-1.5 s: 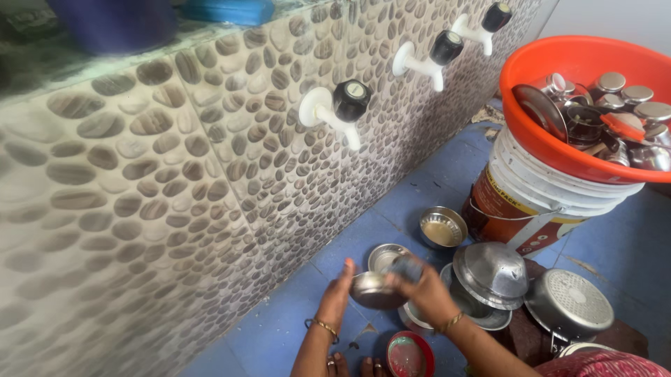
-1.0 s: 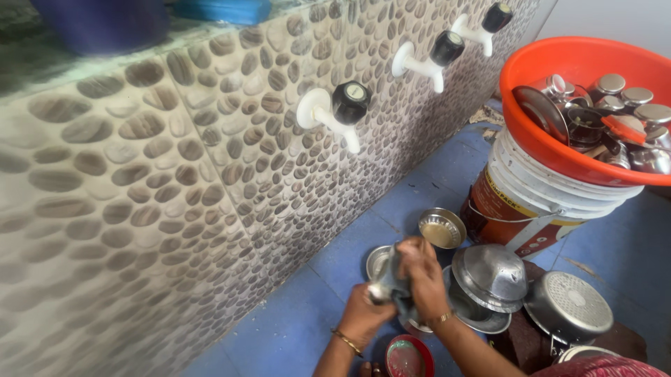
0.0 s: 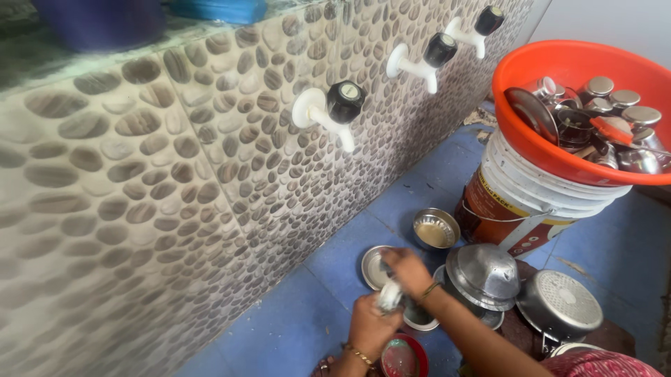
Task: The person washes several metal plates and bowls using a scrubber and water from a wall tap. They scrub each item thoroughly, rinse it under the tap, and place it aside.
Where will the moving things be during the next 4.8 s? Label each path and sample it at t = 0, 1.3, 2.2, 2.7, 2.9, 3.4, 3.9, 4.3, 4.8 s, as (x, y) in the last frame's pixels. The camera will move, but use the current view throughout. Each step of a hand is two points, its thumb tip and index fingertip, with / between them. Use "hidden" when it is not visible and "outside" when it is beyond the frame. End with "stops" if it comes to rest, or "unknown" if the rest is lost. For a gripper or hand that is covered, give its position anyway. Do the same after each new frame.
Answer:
small steel bowl: (390, 295) (384, 297) (382, 294) (381, 300) (378, 297) (371, 292) (364, 286) (363, 280) (388, 295)
left hand: (402, 307)/(401, 305) (397, 308)/(399, 307) (397, 304)/(402, 299) (395, 306)/(403, 299) (397, 306)/(399, 304) (346, 276)/(357, 268) (338, 273)/(360, 267) (378, 279)/(377, 270) (398, 315)/(401, 304)
right hand: (384, 251)/(381, 259) (383, 268)/(382, 258) (376, 240)/(378, 249) (363, 250)/(363, 249) (357, 267)/(367, 273) (354, 275)/(352, 257) (363, 250)/(362, 232) (365, 248)/(357, 235) (378, 258)/(381, 266)

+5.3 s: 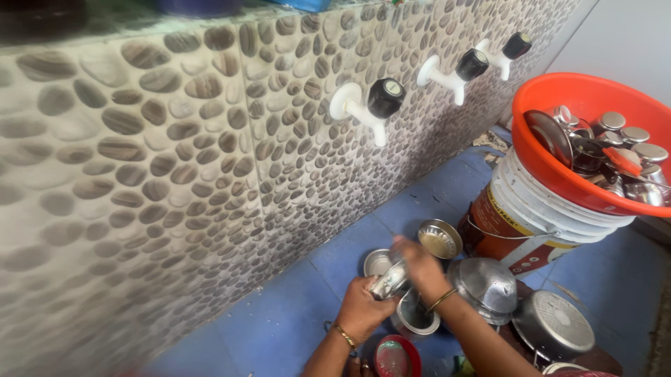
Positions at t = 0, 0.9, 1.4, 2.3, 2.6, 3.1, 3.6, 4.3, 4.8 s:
small steel bowl: (390, 281) (388, 285) (378, 280) (360, 272) (348, 271) (367, 263) (319, 305) (303, 310) (299, 313)
gray-green scrubber pad: (398, 258) (398, 258) (391, 259) (377, 263) (362, 257) (387, 298) hidden hidden (387, 237)
left hand: (399, 299)/(400, 290) (398, 301)/(398, 294) (393, 304)/(395, 296) (352, 260)/(360, 257) (325, 259)/(348, 253) (368, 268)/(363, 281) (345, 317)/(337, 321) (331, 328)/(325, 324) (345, 292)/(338, 285)
right hand: (402, 240)/(396, 246) (390, 234)/(390, 238) (372, 251)/(373, 252) (384, 239)/(383, 236) (361, 240)/(368, 222) (383, 295)/(388, 296) (377, 294)/(379, 296) (369, 302)/(370, 301) (387, 246)/(395, 248)

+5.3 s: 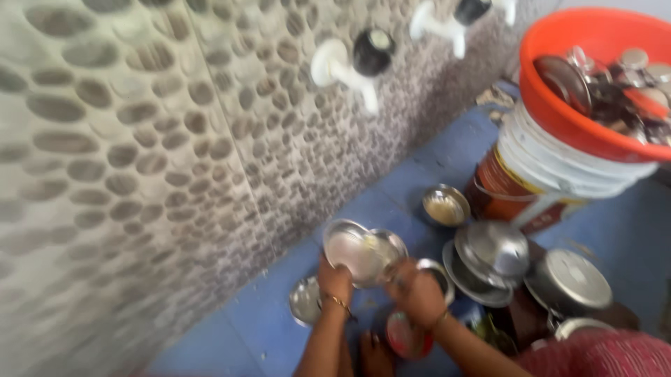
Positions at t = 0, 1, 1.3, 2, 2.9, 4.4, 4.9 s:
ridged steel plate: (353, 251) (351, 276) (357, 279) (380, 279) (412, 320) (401, 332) (390, 299)
gray-green scrubber pad: (392, 278) (394, 330) (396, 332) (368, 285) hidden hidden (389, 281)
left hand: (339, 263)/(325, 241) (329, 280)/(312, 259) (325, 286)/(321, 264) (354, 282)/(351, 260) (392, 317)/(395, 283) (380, 316)/(381, 277) (381, 310)/(373, 274)
right hand: (388, 286)/(393, 277) (393, 345)/(389, 340) (396, 332)/(394, 324) (386, 282)/(383, 268) (370, 262)/(372, 263) (373, 238)/(373, 246) (394, 220)/(390, 226)

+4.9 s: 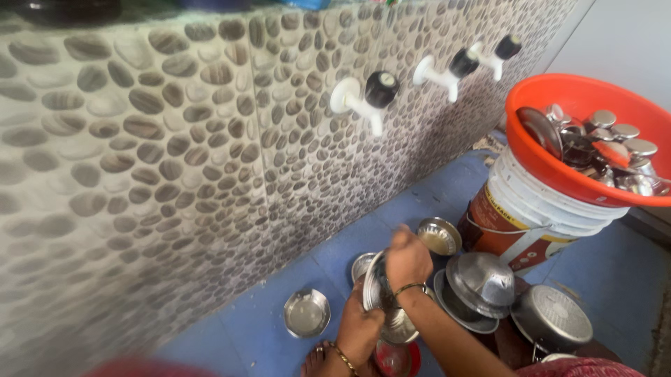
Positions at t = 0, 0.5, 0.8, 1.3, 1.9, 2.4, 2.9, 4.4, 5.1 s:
ridged steel plate: (386, 296) (369, 280) (357, 272) (361, 278) (379, 286) (356, 290) (377, 306) (392, 312) (388, 312)
gray-green scrubber pad: (386, 283) (377, 280) (350, 287) (368, 275) (376, 306) (373, 311) (415, 295) (401, 288) (393, 285)
left hand: (376, 313)/(371, 282) (356, 282)/(342, 260) (331, 268)/(329, 255) (330, 262)/(335, 250) (362, 289)/(345, 266) (340, 286)/(338, 255) (347, 268)/(353, 277) (375, 275)/(374, 277) (369, 279)/(369, 285)
right hand: (393, 229)/(390, 236) (405, 240)/(402, 240) (357, 305)/(354, 279) (384, 314)/(379, 280) (379, 331)/(368, 309) (383, 331)/(371, 318) (407, 298)/(399, 300) (410, 275)/(398, 283) (401, 273)/(387, 276)

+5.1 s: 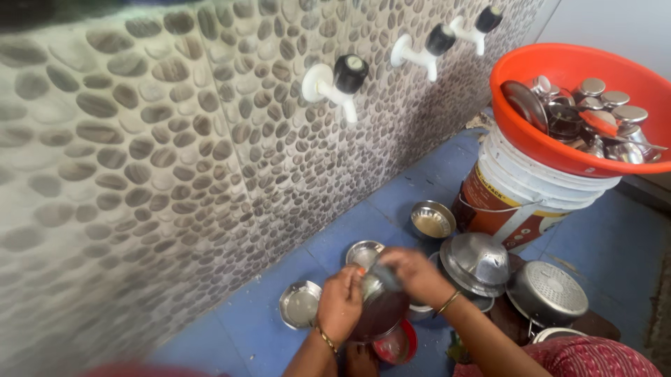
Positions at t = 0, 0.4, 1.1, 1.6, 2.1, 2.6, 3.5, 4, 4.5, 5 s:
ridged steel plate: (379, 303) (378, 293) (355, 270) (348, 261) (373, 262) (365, 271) (388, 285) (370, 296) (378, 282) (362, 293)
gray-green scrubber pad: (385, 275) (390, 255) (401, 254) (341, 281) (357, 250) (368, 254) (402, 288) (398, 290) (394, 292) (391, 290)
left hand: (358, 271)/(359, 276) (353, 266)/(358, 266) (325, 253)/(337, 245) (322, 258)/(346, 249) (342, 261)/(369, 255) (368, 267)/(375, 257) (398, 305)/(404, 293) (387, 312)/(394, 293) (382, 306)/(382, 294) (381, 303)/(381, 294)
right hand: (393, 263)/(379, 266) (389, 259)/(382, 250) (414, 252)/(410, 249) (354, 291)/(341, 254) (361, 272)/(354, 242) (378, 242)/(369, 242) (385, 244)/(370, 246) (374, 267)/(365, 248) (382, 240)/(374, 218) (364, 259)/(350, 235)

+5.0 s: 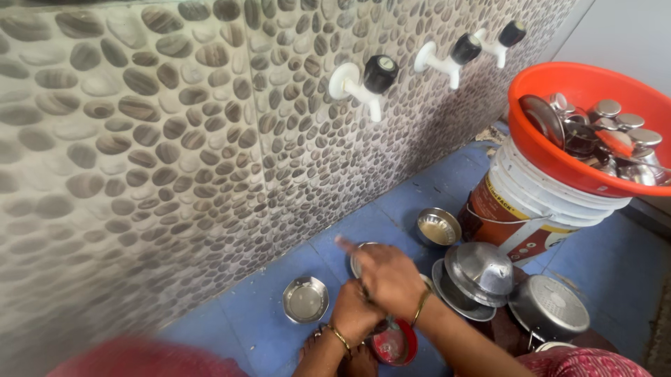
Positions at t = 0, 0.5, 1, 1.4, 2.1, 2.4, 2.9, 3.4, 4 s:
ridged steel plate: (367, 293) (373, 277) (372, 286) (369, 276) (372, 271) (375, 277) (362, 283) (372, 284) (354, 273)
gray-green scrubber pad: (396, 291) (393, 289) (390, 303) (386, 283) (391, 282) (392, 283) (372, 266) hidden hidden
left hand: (386, 304)/(386, 295) (382, 302)/(384, 289) (383, 305)/(388, 289) (378, 300)/(381, 288) (379, 299)/(383, 287) (379, 302)/(383, 287) (347, 265)/(363, 264) (337, 266)/(357, 264) (329, 266)/(349, 259)
right hand: (372, 259)/(359, 234) (383, 241)/(371, 231) (373, 243)/(360, 221) (372, 237)/(361, 220) (384, 234)/(371, 226) (380, 235)/(366, 233) (379, 247)/(378, 241) (354, 264)/(352, 240) (358, 251)/(361, 226)

